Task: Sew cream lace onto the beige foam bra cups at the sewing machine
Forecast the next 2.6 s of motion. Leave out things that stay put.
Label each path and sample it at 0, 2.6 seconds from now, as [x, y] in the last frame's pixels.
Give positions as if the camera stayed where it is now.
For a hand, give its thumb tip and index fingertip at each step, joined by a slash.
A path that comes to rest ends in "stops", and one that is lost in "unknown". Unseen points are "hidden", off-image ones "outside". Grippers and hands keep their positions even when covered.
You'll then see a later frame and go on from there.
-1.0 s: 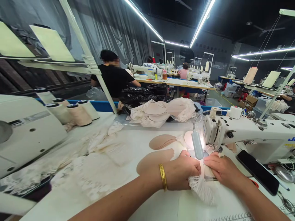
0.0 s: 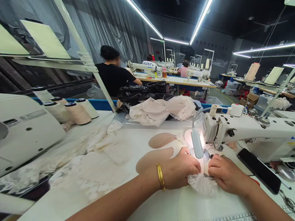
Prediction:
cream lace piece with foam cup: [203, 178] [204, 159]
left hand: [190, 176]/[187, 181] [196, 166]/[198, 168]
right hand: [218, 173]/[216, 180] [218, 158]/[210, 154]

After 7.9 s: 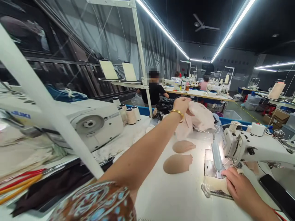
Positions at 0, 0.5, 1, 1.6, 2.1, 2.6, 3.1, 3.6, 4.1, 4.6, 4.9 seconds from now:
cream lace piece: hidden [129, 161] [136, 159] [196, 217] [187, 208] [168, 184] [148, 158] [187, 201] [183, 204] [188, 185] [178, 180]
orange thread snips: hidden hidden hidden [275, 216] [275, 216] [254, 213] [235, 211] [216, 208] [215, 196] [255, 191] [255, 191]

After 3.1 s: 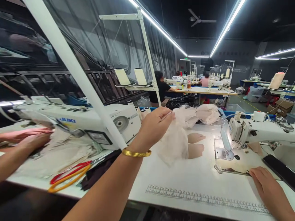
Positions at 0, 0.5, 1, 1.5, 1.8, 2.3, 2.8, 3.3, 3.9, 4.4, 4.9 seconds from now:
cream lace piece: [173, 141] [203, 175] [200, 177] [202, 165] [194, 162] [203, 176] [199, 175] [197, 180] [195, 170] [198, 154] [199, 155]
beige foam bra cup: [195, 138] [195, 138] [195, 138] [195, 138] [195, 138] [195, 138] [197, 137] [211, 160] [218, 154] [221, 159] [223, 160]
orange thread snips: [241, 175] [226, 174] [224, 170] [257, 165] stops
left hand: [176, 116]/[175, 124] [222, 178]/[223, 171] [213, 179]/[218, 170] [202, 166]/[203, 158] [201, 167]/[202, 170] [208, 169]/[201, 163] [200, 137]/[196, 139] [213, 151]/[208, 156] [215, 153]/[213, 154] [214, 162]/[214, 167] [220, 162]/[217, 167]
right hand: [250, 176]/[248, 175] [228, 178]/[226, 179] [227, 173]/[227, 177] [227, 165]/[221, 163] [213, 168]/[201, 159] [219, 157]/[219, 164] [223, 158]/[222, 166] [232, 153]/[224, 159] [235, 160]/[229, 158] [231, 161]/[225, 165] [231, 166]/[223, 168]

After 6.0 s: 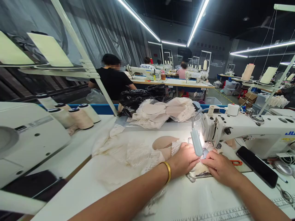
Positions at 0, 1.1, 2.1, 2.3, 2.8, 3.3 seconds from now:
cream lace piece: [168, 158] [170, 188] [167, 182] [166, 182] [200, 189] [201, 186]
beige foam bra cup: [201, 163] [204, 195] [209, 199] [207, 198] [204, 166] [205, 163]
left hand: [199, 159]/[199, 161] [198, 185]/[199, 180] [202, 181]/[204, 173] [203, 184]/[207, 177] [189, 183]/[191, 187] [194, 180]/[190, 184]
right hand: [209, 163]/[201, 165] [208, 193]/[211, 171] [221, 202]/[224, 179] [220, 199]/[224, 177] [210, 161]/[205, 168] [213, 161]/[206, 165]

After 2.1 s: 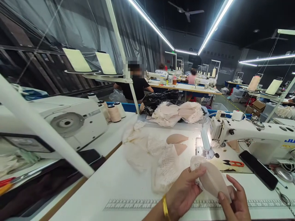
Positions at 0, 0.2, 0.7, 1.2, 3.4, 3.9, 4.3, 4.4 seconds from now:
cream lace piece: [179, 169] [178, 168] [204, 181] [205, 179] [207, 164] [210, 160] stops
beige foam bra cup: [213, 179] [212, 178] [209, 162] [209, 161] [209, 157] [210, 155] stops
left hand: [207, 168]/[209, 164] [208, 169]/[211, 167] [195, 175]/[197, 177] [199, 172]/[197, 174] [199, 156]/[197, 161] unknown
right hand: [222, 191]/[226, 176] [221, 190]/[226, 174] [214, 159]/[209, 165] [216, 160]/[210, 163] [218, 164]/[216, 170] [221, 161]/[214, 159] [220, 156]/[214, 155] [221, 157]/[214, 154]

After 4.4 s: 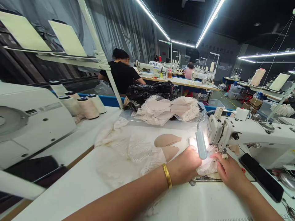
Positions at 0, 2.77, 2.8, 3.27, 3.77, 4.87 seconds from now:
cream lace piece: [207, 163] [204, 166] [204, 166] [205, 165] [198, 157] outside
beige foam bra cup: [207, 158] [208, 165] [208, 165] [207, 167] [200, 153] hidden
right hand: [219, 162]/[211, 159] [218, 161]/[212, 159] [218, 163]/[211, 162] [215, 169]/[207, 171] [214, 164]/[208, 165] [211, 208]/[210, 215]

